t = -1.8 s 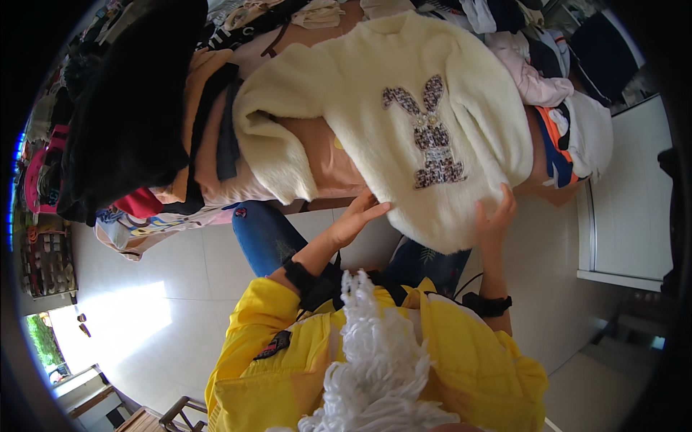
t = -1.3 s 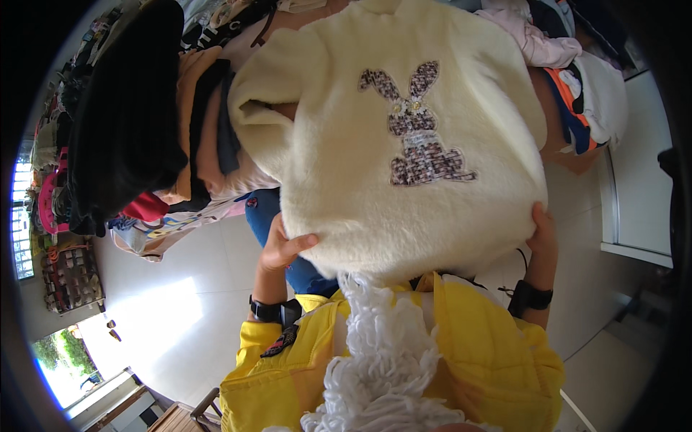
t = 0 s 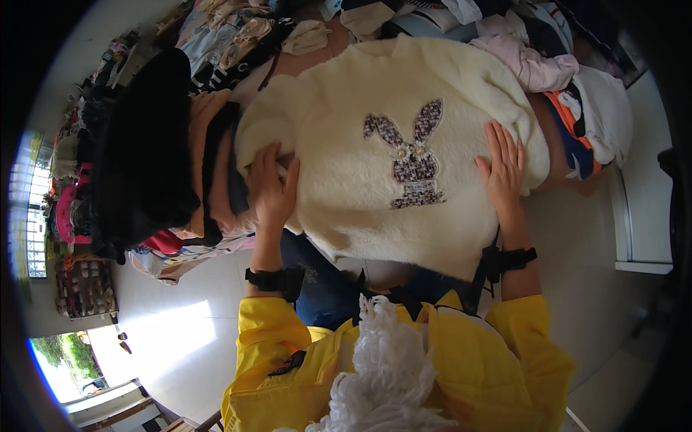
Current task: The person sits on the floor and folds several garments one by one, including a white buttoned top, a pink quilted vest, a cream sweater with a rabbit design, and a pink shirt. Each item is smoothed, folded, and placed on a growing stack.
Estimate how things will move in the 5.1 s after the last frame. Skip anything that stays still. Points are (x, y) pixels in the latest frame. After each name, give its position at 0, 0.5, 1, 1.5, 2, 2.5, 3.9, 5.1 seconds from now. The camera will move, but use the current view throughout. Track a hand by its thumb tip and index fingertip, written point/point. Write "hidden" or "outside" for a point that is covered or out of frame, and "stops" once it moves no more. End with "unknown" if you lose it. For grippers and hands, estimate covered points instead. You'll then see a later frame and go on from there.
cream sweater with rabbit design: (405, 146) (403, 153) (404, 166) (404, 178) (404, 177) (403, 183) (401, 198) (406, 161)
left hand: (299, 161)/(284, 141) (317, 195)/(308, 180) (337, 249)/(321, 234) (362, 284)/(352, 255) (366, 293)/(352, 264) (365, 289)/(340, 261) (366, 322)/(358, 318) (404, 200)/(413, 184)
right hand: (477, 157)/(490, 125) (470, 180)/(486, 152) (446, 273)/(450, 254) (446, 272)/(443, 255) (377, 280)/(367, 276) (371, 281)/(376, 281) (395, 255)/(396, 233) (438, 189)/(435, 166)

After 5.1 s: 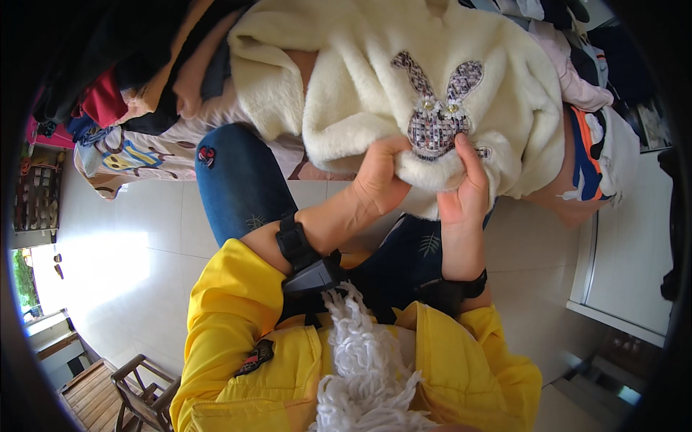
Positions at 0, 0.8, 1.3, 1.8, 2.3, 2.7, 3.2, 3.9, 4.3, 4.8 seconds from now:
cream sweater with rabbit design: (427, 103) (433, 114) (427, 111) (423, 147) (419, 158) (421, 138) (416, 49) (399, 68) stops
left hand: (418, 138)/(430, 127) (422, 119)/(443, 119) (416, 140)/(425, 134) (361, 219)/(368, 211) (323, 191)/(322, 177) (360, 91)/(327, 64) (242, 8)/(249, 11) (387, 100)/(368, 36) (375, 106)/(380, 58) (303, 74)/(288, 64)
right hand: (461, 139)/(459, 118) (470, 162)/(466, 133) (468, 153)/(457, 131) (457, 246)/(467, 226) (485, 288)/(479, 267) (504, 99)/(521, 91) (549, 28)/(556, 27) (411, 80)/(428, 36) (472, 74)/(481, 52) (454, 93)/(466, 78)

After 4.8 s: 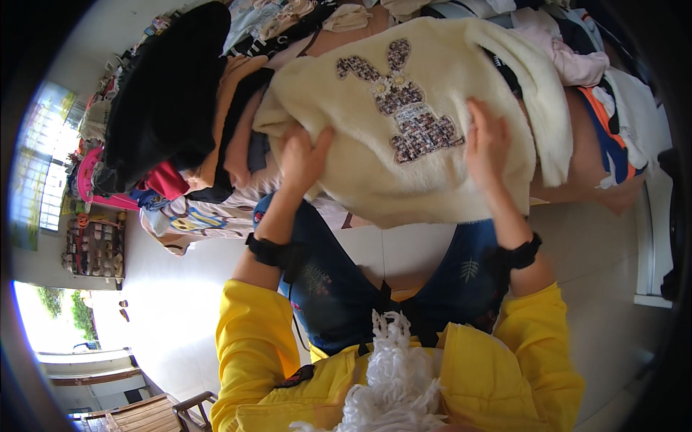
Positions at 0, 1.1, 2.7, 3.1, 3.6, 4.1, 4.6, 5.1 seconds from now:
cream sweater with rabbit design: (409, 113) (314, 332) (320, 333) (551, 247) (393, 95) (386, 111) (390, 109) (403, 109)
left hand: (330, 136)/(317, 130) (181, 335)/(201, 280) (305, 366)/(291, 309) (409, 310)/(399, 250) (341, 175)/(324, 161) (343, 199)/(339, 180) (357, 228)/(348, 195) (340, 215)/(340, 189)
right hand: (463, 119)/(469, 101) (430, 343)/(411, 340) (335, 316)/(297, 243) (603, 176)/(638, 169) (463, 137)/(460, 90) (584, 166)/(596, 143) (476, 202)/(476, 164) (532, 155)/(528, 137)

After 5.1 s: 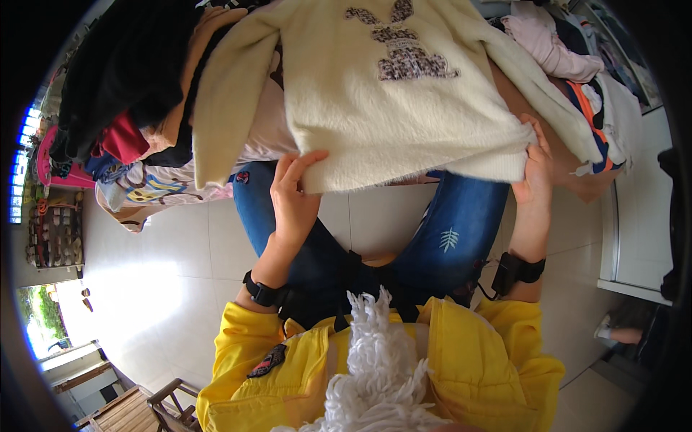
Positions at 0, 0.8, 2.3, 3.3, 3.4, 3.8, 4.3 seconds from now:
cream sweater with rabbit design: (398, 70) (376, 93) (380, 80) stops
left hand: (315, 179)/(318, 150) (244, 134)/(284, 113) (320, 316)/(318, 306) (327, 287)/(334, 280) (327, 281)/(330, 275) (261, 338)/(263, 339) (272, 236)/(275, 224)
right hand: (519, 133)/(516, 116) (493, 173)/(488, 148) (427, 294)/(425, 289) (377, 291)/(377, 281) (375, 282)/(380, 275) (468, 324)/(460, 318) (523, 102)/(512, 98)

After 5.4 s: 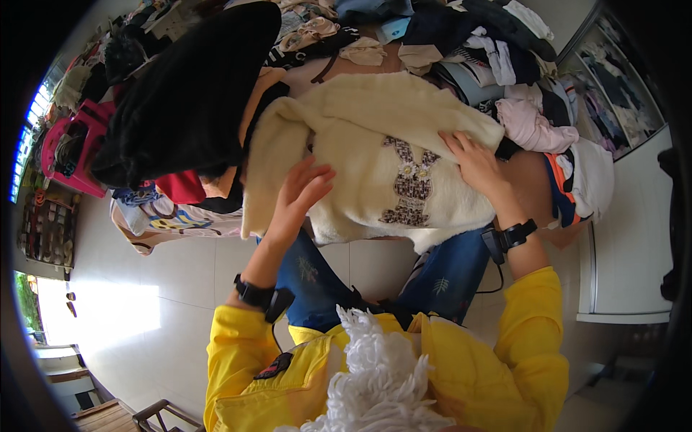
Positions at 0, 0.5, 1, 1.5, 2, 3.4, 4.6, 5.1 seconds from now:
cream sweater with rabbit design: (395, 160) (406, 165) (388, 164) (389, 149) (400, 148) (414, 152) (405, 156) (417, 160)
left hand: (318, 179)/(314, 158) (351, 120)/(352, 109) (333, 135)/(330, 122) (252, 214)/(257, 206) (317, 213)/(285, 203) (363, 143)/(375, 127) (382, 154)/(387, 142) (358, 133)/(364, 120)
right hand: (463, 161)/(448, 137) (495, 169)/(502, 161) (410, 156)/(404, 131) (314, 135)/(309, 112) (306, 135)/(299, 129) (337, 92)/(332, 89) (429, 128)/(435, 107) (469, 148)/(478, 139)

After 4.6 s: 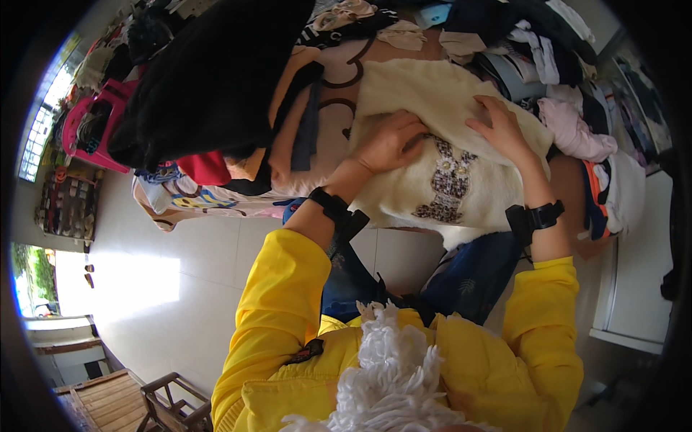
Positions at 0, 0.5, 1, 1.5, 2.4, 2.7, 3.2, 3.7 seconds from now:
cream sweater with rabbit design: (446, 149) (449, 154) (454, 154) (449, 153) (440, 163) (434, 175) (446, 206) (456, 174)
left hand: (419, 144)/(426, 132) (395, 120)/(402, 107) (381, 113)/(380, 102) (385, 114)/(385, 110) (362, 236)/(362, 225) (334, 260)/(339, 249) (321, 324)/(329, 314) (303, 164)/(321, 153)
right hand: (470, 121)/(477, 99) (508, 146)/(517, 137) (554, 131)/(553, 132) (537, 145)/(535, 142) (454, 233)/(464, 223) (461, 258)/(455, 258) (521, 336)/(525, 311) (576, 228)/(574, 206)

